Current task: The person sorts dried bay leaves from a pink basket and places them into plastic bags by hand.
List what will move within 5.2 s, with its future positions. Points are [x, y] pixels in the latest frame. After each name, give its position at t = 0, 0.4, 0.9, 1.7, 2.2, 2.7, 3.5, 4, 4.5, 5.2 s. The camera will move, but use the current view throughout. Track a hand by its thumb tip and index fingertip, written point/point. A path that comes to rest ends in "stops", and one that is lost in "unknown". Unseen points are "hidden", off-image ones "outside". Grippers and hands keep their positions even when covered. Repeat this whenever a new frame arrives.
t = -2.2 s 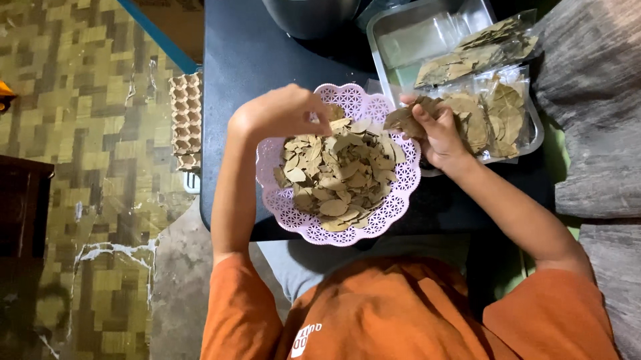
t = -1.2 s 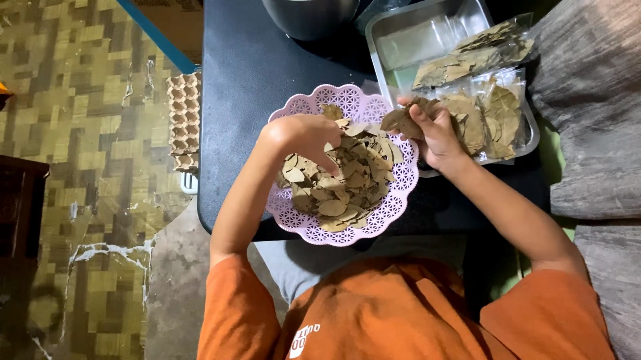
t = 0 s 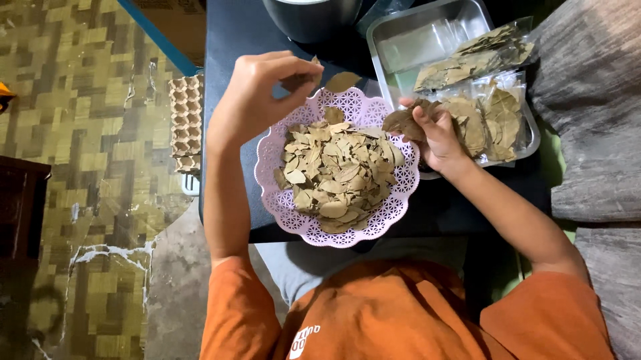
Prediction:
dried bay leaf: [342, 82] [350, 100] [348, 106] [374, 104] [385, 98] [389, 118] hidden hidden hidden hidden
left hand: [314, 84]/[324, 73] [327, 91]/[335, 92] [328, 95]/[335, 94] [357, 114]/[363, 106] [367, 102]/[364, 98] [372, 118]/[377, 116] [361, 115]/[369, 114] [336, 156]/[335, 153] [386, 154]/[383, 142] [333, 138]/[338, 133]

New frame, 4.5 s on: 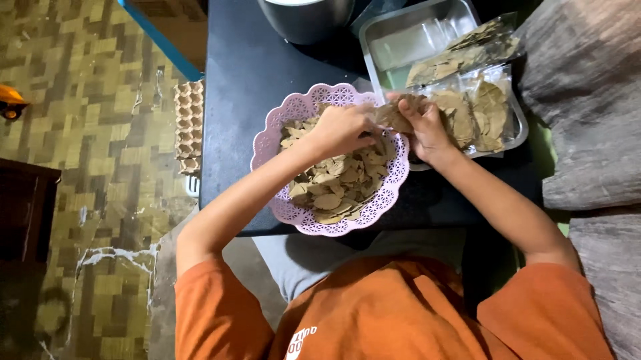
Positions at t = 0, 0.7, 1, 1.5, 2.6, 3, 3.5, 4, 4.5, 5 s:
clear plastic bag of bay leaves: [397, 114] [392, 113] [385, 122] [381, 129] [379, 130] [380, 127] [386, 125] stops
dried bay leaf: hidden [335, 124] [310, 122] [342, 128] [357, 127] hidden hidden hidden hidden hidden
left hand: [377, 145]/[373, 134] [320, 125]/[325, 120] [294, 132]/[293, 125] [324, 136]/[324, 128] [338, 132]/[335, 124] [348, 134]/[342, 132] [354, 133]/[368, 125] [328, 145]/[344, 136] [312, 204]/[317, 194] [314, 160]/[315, 151]
right hand: [400, 97]/[393, 94] [402, 101]/[392, 97] [394, 113]/[389, 104] [383, 129]/[380, 116] [384, 128]/[380, 116] [383, 126]/[378, 113] [384, 127]/[384, 120] [391, 117]/[387, 114] [391, 111]/[383, 109] [387, 116]/[386, 113]

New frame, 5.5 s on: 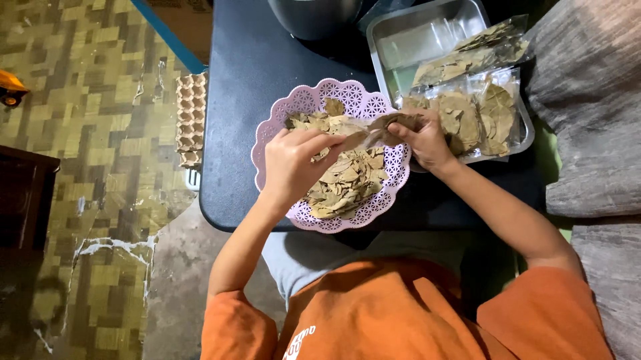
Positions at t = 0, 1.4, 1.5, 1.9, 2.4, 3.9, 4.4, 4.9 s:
dried bay leaf: hidden hidden hidden [327, 166] [342, 148] [366, 130] hidden hidden
left hand: [337, 146]/[340, 142] [323, 192]/[317, 189] [322, 193]/[318, 189] [318, 179]/[326, 176] [325, 158]/[334, 147] [354, 126]/[343, 121] [359, 127]/[347, 126] [357, 122]/[343, 112]

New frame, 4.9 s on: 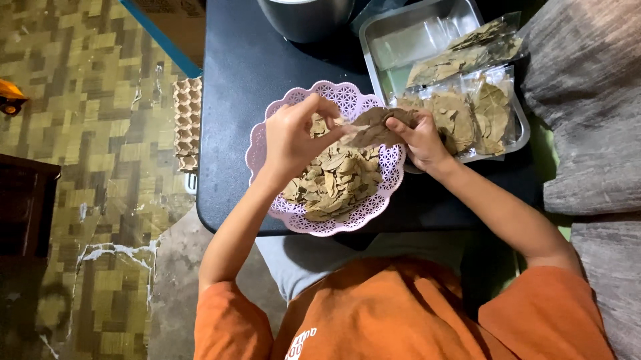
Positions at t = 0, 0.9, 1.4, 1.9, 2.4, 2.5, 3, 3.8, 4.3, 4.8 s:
dried bay leaf: hidden hidden hidden [315, 145] [309, 136] [312, 135] [311, 130] [348, 135] [296, 129] [341, 139]
left hand: [348, 127]/[334, 117] [333, 192]/[347, 175] [318, 154]/[325, 145] [314, 145]/[309, 138] [289, 130]/[285, 122] [291, 129]/[285, 122] [289, 126]/[286, 122] [329, 142]/[329, 136] [274, 138]/[272, 136] [318, 141]/[315, 137]

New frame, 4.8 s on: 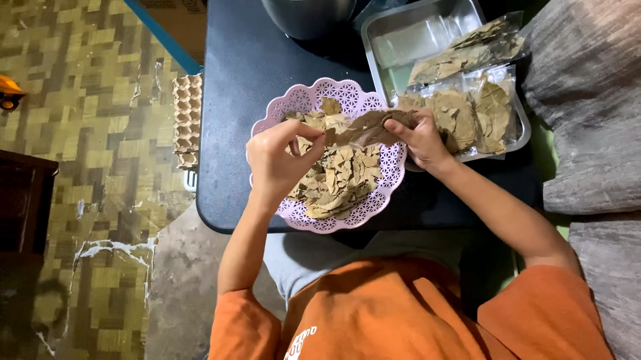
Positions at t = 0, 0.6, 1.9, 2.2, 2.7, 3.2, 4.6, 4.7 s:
dried bay leaf: [344, 136] [360, 136] hidden hidden hidden hidden hidden hidden
dried bay leaf: hidden hidden hidden hidden hidden [332, 137] [353, 141] hidden
left hand: [321, 138]/[317, 133] [341, 142]/[342, 135] [346, 181]/[353, 182] [323, 185]/[326, 188] [336, 155]/[334, 141] [321, 140]/[325, 135] [338, 148]/[331, 127] [329, 145]/[320, 129]

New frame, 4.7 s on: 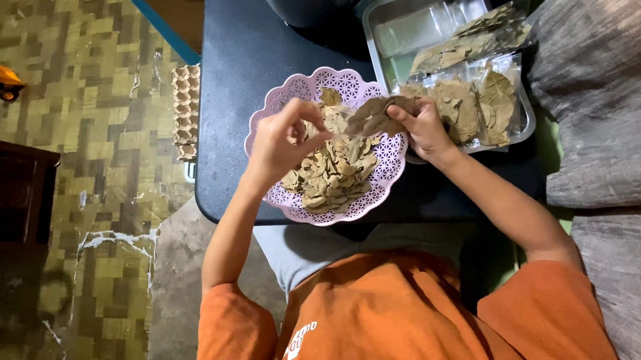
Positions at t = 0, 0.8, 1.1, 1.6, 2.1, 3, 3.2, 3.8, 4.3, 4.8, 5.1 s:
dried bay leaf: hidden hidden [277, 153] [318, 124] [343, 112] hidden hidden hidden hidden hidden hidden
dried bay leaf: hidden hidden hidden hidden hidden hidden hidden hidden [291, 126] [334, 114] [347, 109]
left hand: [327, 136]/[318, 119] [278, 160]/[276, 158] [276, 154]/[273, 152] [303, 123]/[303, 119] [328, 113]/[323, 119] [342, 126]/[349, 119] [315, 122]/[326, 111] [287, 157]/[286, 150] [274, 123]/[273, 128] [315, 112]/[314, 118] [329, 114]/[329, 112]

